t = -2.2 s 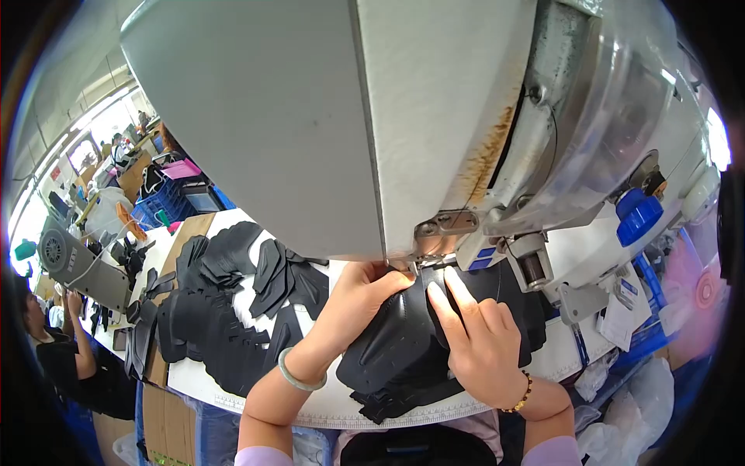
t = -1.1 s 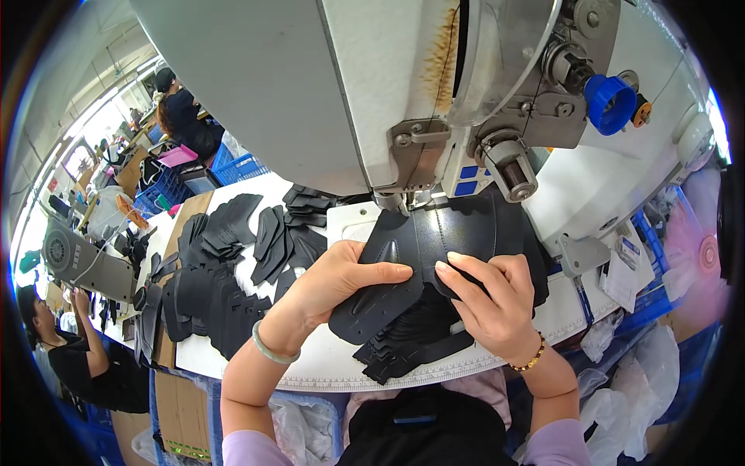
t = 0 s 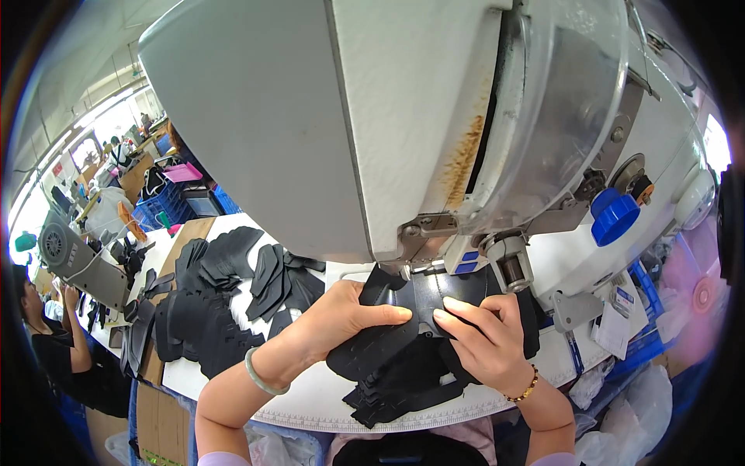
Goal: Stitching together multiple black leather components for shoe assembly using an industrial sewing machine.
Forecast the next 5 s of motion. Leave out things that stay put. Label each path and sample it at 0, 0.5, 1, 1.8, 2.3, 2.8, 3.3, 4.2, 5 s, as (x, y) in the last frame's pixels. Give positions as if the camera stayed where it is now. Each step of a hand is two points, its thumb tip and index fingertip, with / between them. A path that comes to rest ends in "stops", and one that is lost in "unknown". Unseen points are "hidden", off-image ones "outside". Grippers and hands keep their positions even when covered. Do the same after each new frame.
stitched black leather shoe upper: (428, 301) (422, 298) (417, 297) (394, 285) (389, 295) (375, 277) (336, 260) (147, 327) (136, 343)
angular black leather side piece: (279, 324) (279, 324) (279, 324) (279, 324) (279, 324) (279, 324) (279, 324) (279, 324) (273, 359)
black leather panel with side piece: (471, 339) (471, 339) (471, 339) (471, 339) (471, 339) (471, 339) (471, 339) (471, 339) (484, 317)
left hand: (408, 312)/(403, 309) (409, 296)/(399, 278) (407, 301)/(399, 272) (397, 271)/(399, 253) (395, 279)/(396, 269) (375, 238)/(390, 233) (356, 198)/(358, 205) (140, 322)/(132, 327) (295, 331)/(271, 316)
right hand: (454, 331)/(446, 315) (456, 309)/(443, 297) (458, 314)/(445, 303) (465, 297)/(461, 283) (468, 288)/(455, 282) (483, 250)/(482, 232) (469, 219)/(465, 208) (510, 388)/(510, 344) (519, 353)/(497, 327)

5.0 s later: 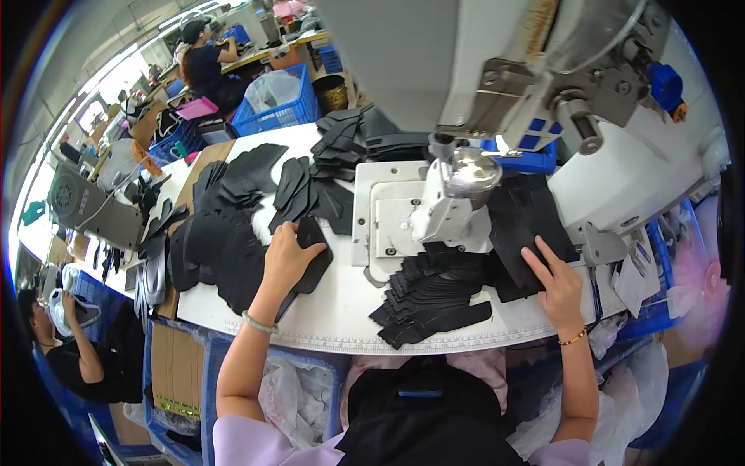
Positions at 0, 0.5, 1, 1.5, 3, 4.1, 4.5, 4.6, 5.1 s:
angular black leather side piece: (307, 259) (401, 270) (422, 261) (421, 255) (418, 242) stops
black leather panel with side piece: (527, 227) (528, 214) (526, 210) (524, 204) (526, 194) (528, 203) (526, 205) (524, 203) (525, 194)
left hand: (321, 246)/(297, 231) (404, 217)/(407, 212) (443, 201)/(443, 211) (450, 197)/(443, 213) (458, 186)/(451, 199) (452, 221)/(448, 227) (453, 224)/(448, 226) (455, 224)/(449, 225) (460, 226)/(452, 227)
right hand: (547, 284)/(530, 251) (541, 258)/(514, 227) (526, 267)/(492, 222) (528, 271)/(496, 223) (519, 261)/(493, 211) (522, 249)/(498, 202) (521, 251)/(497, 203) (521, 251)/(497, 200) (522, 259)/(502, 212)

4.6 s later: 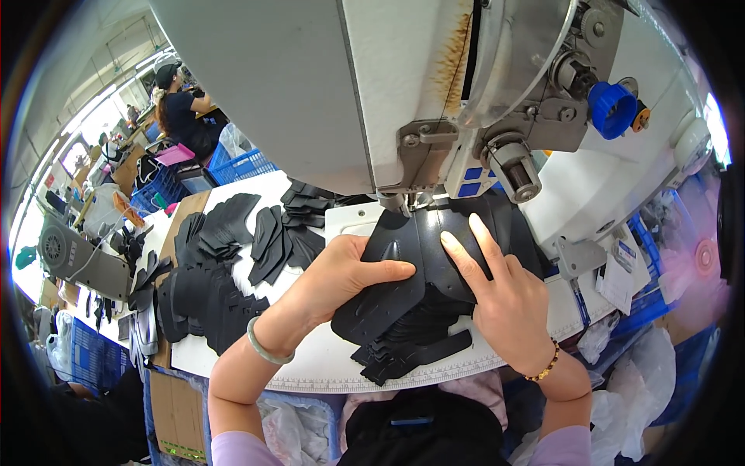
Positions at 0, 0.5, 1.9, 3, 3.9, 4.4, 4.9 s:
angular black leather side piece: (380, 283) (381, 289) (373, 261) (368, 243) (365, 243) (233, 149) (155, 330)
black leather panel with side piece: (468, 249) (468, 254) (462, 238) (451, 223) (454, 220) (280, 85) (167, 314)
left hand: (412, 268)/(410, 268) (417, 271)/(412, 270) (410, 243)/(404, 208) (403, 218)/(402, 194) (372, 152)/(389, 152) (231, 88)/(239, 73) (136, 315)/(137, 314)
right hand: (487, 281)/(454, 239) (489, 289)/(460, 249) (487, 253)/(460, 224) (470, 239)/(472, 216) (477, 231)/(473, 206) (510, 200)/(510, 187) (540, 243)/(531, 226)

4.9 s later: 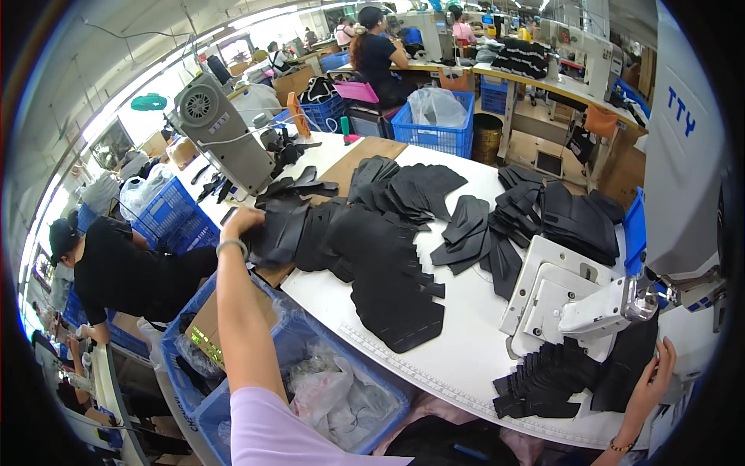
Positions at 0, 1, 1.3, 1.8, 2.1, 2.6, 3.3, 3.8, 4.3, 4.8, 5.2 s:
stack of stitched black leather uppers: (277, 236) (270, 228) (247, 215) (133, 345) (158, 390) (162, 371) (179, 357) (153, 354) (187, 358) (187, 358) hidden
cardboard sheet with green tape: (215, 326) (215, 326) (215, 326) (215, 326) (215, 326) (215, 326) (215, 326) (215, 326) (243, 320) (224, 325) (238, 327)
left hand: (257, 215)/(257, 214) (287, 200)/(277, 201) (243, 178)/(240, 181) (111, 296)/(113, 299) (133, 366)/(130, 374) (145, 354)/(145, 355) (180, 341)/(187, 334) (151, 351)/(156, 339) (222, 351)/(225, 347) (204, 355)/(199, 350) (226, 307)/(226, 301)
right hand: (657, 360)/(660, 342) (638, 383)/(640, 367) (629, 386)/(627, 374) (479, 412)/(465, 405) (432, 411)/(414, 407) (409, 402)/(391, 398) (400, 403)/(385, 398) (414, 401)/(401, 398) (426, 411)/(416, 406) (450, 428)/(442, 423) (435, 438)/(430, 431)

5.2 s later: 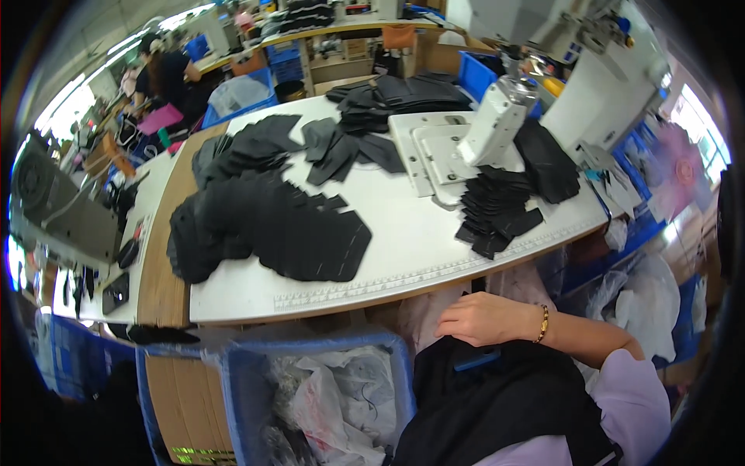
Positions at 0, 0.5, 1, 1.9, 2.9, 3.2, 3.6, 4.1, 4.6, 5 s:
curved black leather piece: (268, 136) (268, 136) (268, 136) (251, 149) (509, 144) (510, 143) (506, 142) (508, 134) stops
wide black leather panel: (547, 161) (547, 161) (547, 161) (551, 133) (557, 109) (554, 109) (552, 112) (553, 104) (541, 123) (540, 124)
left hand: (176, 406)/(171, 401) (159, 358)/(151, 352) (303, 164)/(302, 162) (264, 139)/(263, 139) (501, 111)/(494, 126) (504, 107)/(496, 119) (499, 108)/(493, 117) (500, 98)/(496, 102) (498, 96)/(496, 103) (493, 92)/(493, 101)
right hand: (453, 336)/(443, 334) (543, 195)/(539, 187) (537, 159)/(542, 140) (560, 113)/(558, 115) (528, 114)/(526, 107) (527, 116)/(524, 110) (527, 119)/(523, 107) (523, 102)/(523, 102) (514, 119)/(511, 109) (514, 120)/(508, 109)

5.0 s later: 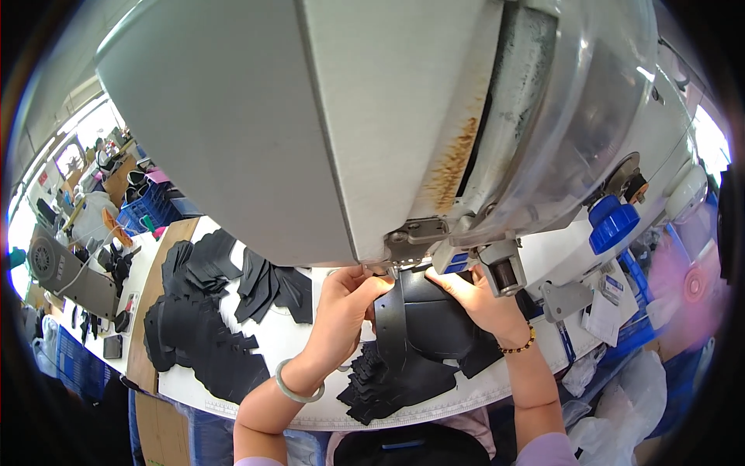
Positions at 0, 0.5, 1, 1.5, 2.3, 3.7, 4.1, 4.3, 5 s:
curved black leather piece: (391, 326) (389, 329) (414, 360) (385, 331) (391, 314) (381, 311) (395, 318) (401, 320) (411, 290)
wide black leather panel: (442, 317) (437, 315) (445, 317) (445, 327) (441, 321) (444, 302) (444, 308) (443, 312) (452, 291)
left hand: (383, 273)/(389, 277) (363, 291)/(368, 284) (380, 317)/(390, 301) (386, 316)/(396, 306) (380, 315)/(392, 294) (380, 308)/(384, 291) (385, 324)/(398, 308) (386, 325)/(398, 311) (386, 306)/(396, 293)
right hand: (436, 281)/(435, 261) (443, 281)/(464, 261) (436, 275)/(468, 260) (441, 283)/(471, 260) (466, 301)/(466, 243) (481, 314)/(435, 292) (484, 313)/(443, 295) (474, 321)/(444, 300) (478, 297)/(449, 284)

